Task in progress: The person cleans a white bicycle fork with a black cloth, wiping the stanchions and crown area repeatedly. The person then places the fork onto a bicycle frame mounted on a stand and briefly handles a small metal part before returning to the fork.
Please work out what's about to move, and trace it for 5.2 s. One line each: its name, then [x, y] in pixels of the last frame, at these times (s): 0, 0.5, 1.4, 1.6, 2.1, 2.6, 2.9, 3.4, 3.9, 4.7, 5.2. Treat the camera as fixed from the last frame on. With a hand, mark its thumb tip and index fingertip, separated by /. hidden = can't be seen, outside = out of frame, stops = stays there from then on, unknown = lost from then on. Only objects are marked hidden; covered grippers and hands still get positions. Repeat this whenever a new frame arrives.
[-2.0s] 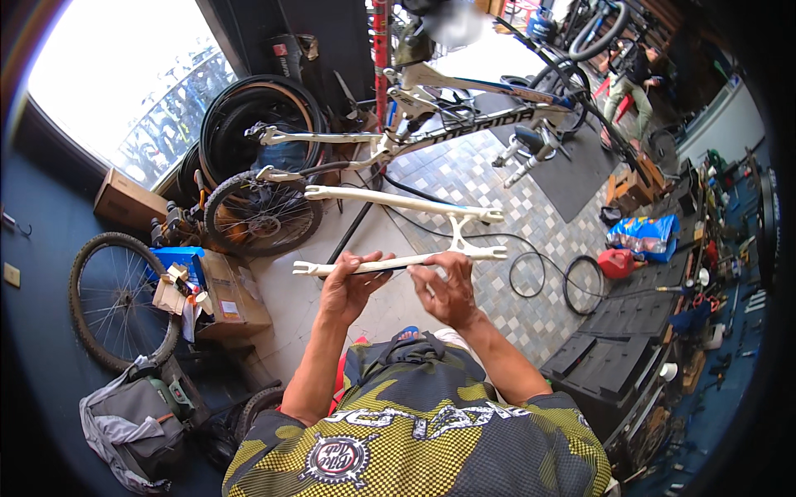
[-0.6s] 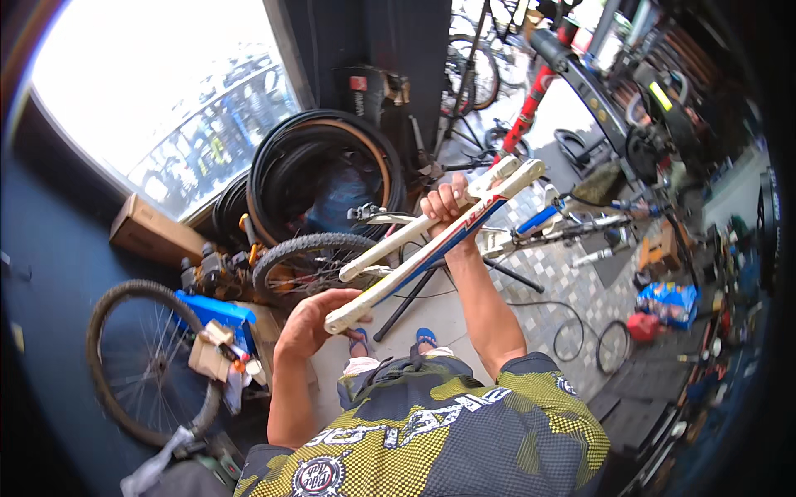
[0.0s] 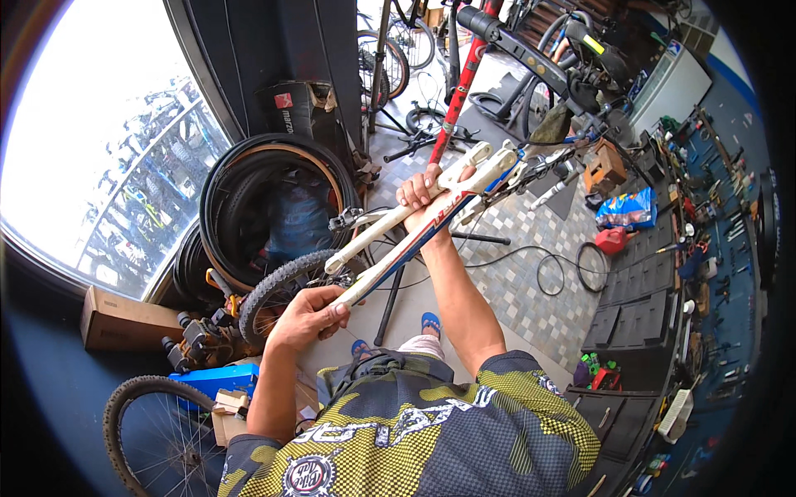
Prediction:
white bicycle fork: [430, 224] [422, 230] [463, 222] [484, 226] [467, 227] [470, 217] [469, 217] [466, 219] [468, 213] [469, 218] [469, 225]
left hand: [348, 305]/[357, 302] [328, 299]/[343, 301] [401, 289]/[381, 288] [404, 290]/[399, 272] [372, 277]/[365, 259] [386, 278]/[379, 263] [386, 276]/[381, 264] [385, 279]/[380, 265] [388, 280]/[383, 265] [392, 284]/[389, 267] [391, 289]/[388, 274]
right hand: [472, 169]/[432, 187] [461, 172]/[435, 190] [466, 211]/[450, 211] [500, 204]/[485, 220] [499, 187]/[489, 203] [472, 199]/[464, 215] [466, 202]/[460, 217] [459, 208]/[454, 224] [458, 207]/[454, 221] [459, 212]/[458, 226] [461, 219]/[459, 232]

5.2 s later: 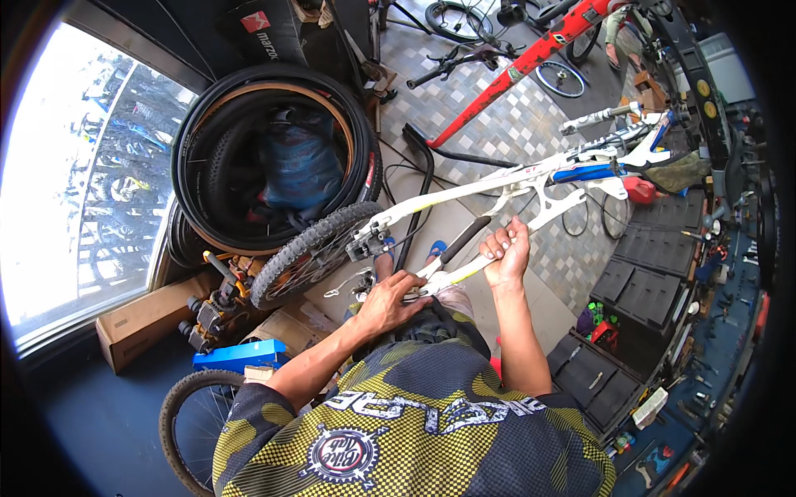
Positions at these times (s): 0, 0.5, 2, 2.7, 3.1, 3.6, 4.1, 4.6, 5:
left hand: [427, 304]/[423, 282] [423, 306]/[419, 282] [414, 303]/[411, 285] [413, 293]/[408, 278] stops

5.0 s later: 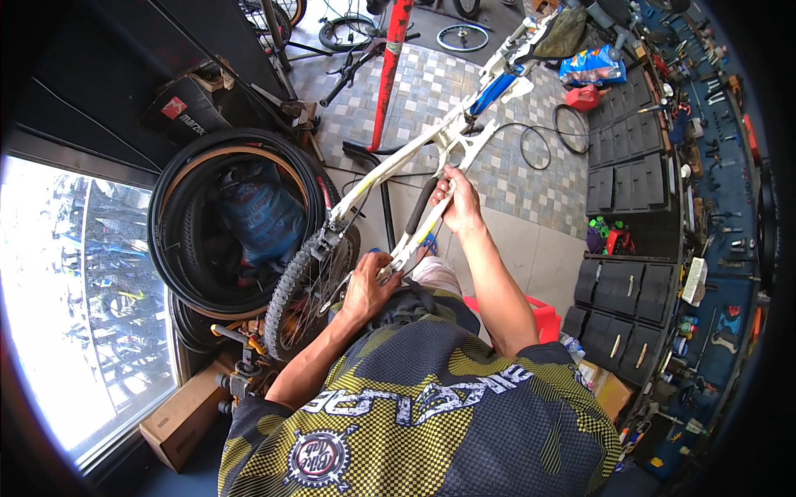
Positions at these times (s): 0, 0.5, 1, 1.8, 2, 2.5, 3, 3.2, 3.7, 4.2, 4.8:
white bicycle fork: [464, 165] [472, 164] [513, 166] [634, 271] [629, 288] [643, 291] [610, 319] [589, 332] [584, 337] stops
left hand: [398, 274]/[387, 259] [397, 276]/[387, 264] [411, 262]/[403, 243] [590, 293]/[589, 288] [605, 294]/[596, 289] [640, 251]/[643, 250] [689, 267]/[692, 268] [700, 278]/[702, 280] [685, 278]/[685, 281] [682, 279]/[683, 280] [680, 271]/[679, 272]
right hand: [449, 166]/[447, 176] [457, 159]/[455, 177] [497, 153]/[492, 169] [628, 286]/[621, 295] [621, 304]/[614, 312] [641, 295]/[639, 303] [609, 321]/[602, 329] [587, 331]/[580, 340] [582, 339]/[572, 349] stops

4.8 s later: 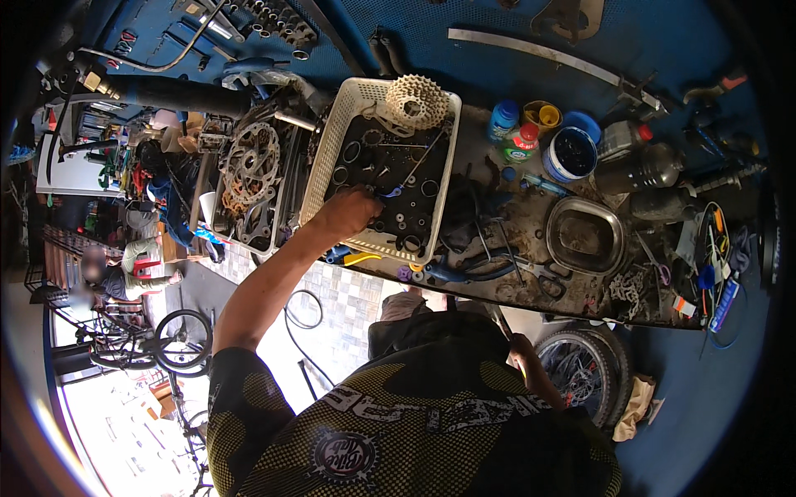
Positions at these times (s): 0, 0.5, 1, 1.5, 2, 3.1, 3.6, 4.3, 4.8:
white bicycle fork: [502, 324] [500, 323] [605, 326] [386, 335] [313, 470] outside outside stops
small metal part: hidden hidden [274, 307] [310, 449] [339, 494] outside outside outside hidden
left hand: [370, 215]/[373, 213] [371, 218]/[372, 211] [273, 310]/[267, 307] [309, 449]/[310, 448] [339, 494]/[340, 493] outside outside stops
right hand: [501, 349]/[509, 346] [498, 341]/[509, 347] [505, 329]/[516, 327] [409, 339]/[411, 325] [328, 469]/[327, 463] outside stops

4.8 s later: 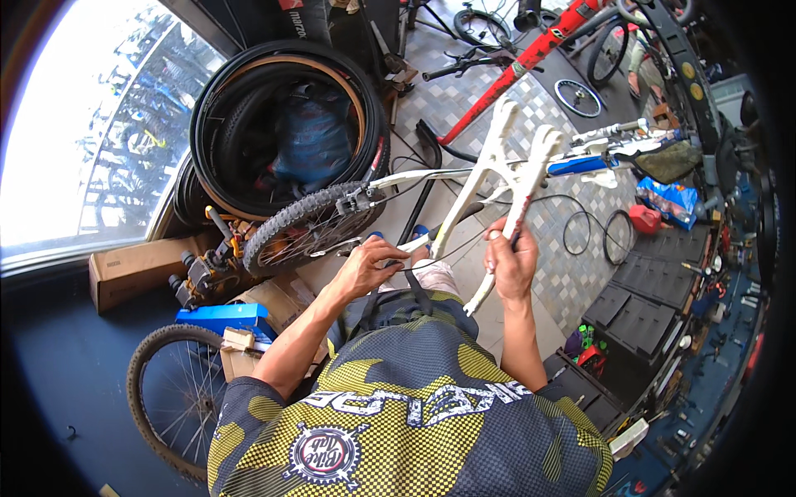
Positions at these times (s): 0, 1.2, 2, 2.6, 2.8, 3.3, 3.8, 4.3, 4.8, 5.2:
left hand: [400, 269]/[405, 256] [396, 267]/[391, 248] [395, 255]/[388, 247] [396, 262]/[389, 254] [395, 264]/[388, 257] [432, 243]/[437, 225] [492, 211]/[495, 199] [491, 209]/[490, 202] [477, 179]/[477, 167] [426, 149]/[424, 155]
right hand: [494, 233]/[495, 228] [508, 213]/[512, 209] [506, 214]/[509, 212] [501, 207]/[504, 204] [502, 208]/[505, 206] [500, 209]/[504, 202] [500, 205]/[501, 199] [499, 206]/[502, 201] [502, 208]/[502, 201] [496, 210]/[496, 201]

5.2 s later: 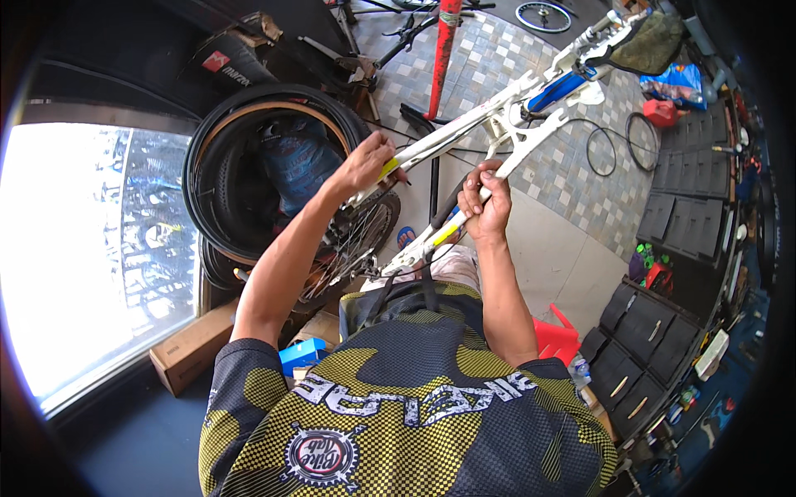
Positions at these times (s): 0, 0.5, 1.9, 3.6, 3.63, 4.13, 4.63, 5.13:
white bicycle fork: [505, 169] [497, 192] [492, 187] [489, 197] [491, 193] [503, 187] [501, 177] [556, 214]
left hand: [392, 143]/[394, 150] [401, 151]/[401, 157] [373, 163]/[375, 167] [393, 151]/[392, 160] [393, 150]/[391, 161] [398, 130]/[401, 144] [367, 123]/[373, 138] [388, 146]/[400, 162]
right hand: [487, 176]/[484, 166] [457, 206]/[454, 202] [429, 233]/[422, 240] [390, 273]/[398, 254] [390, 274]/[397, 256] [399, 267]/[399, 263] [451, 237]/[450, 234] [471, 251]/[471, 244]

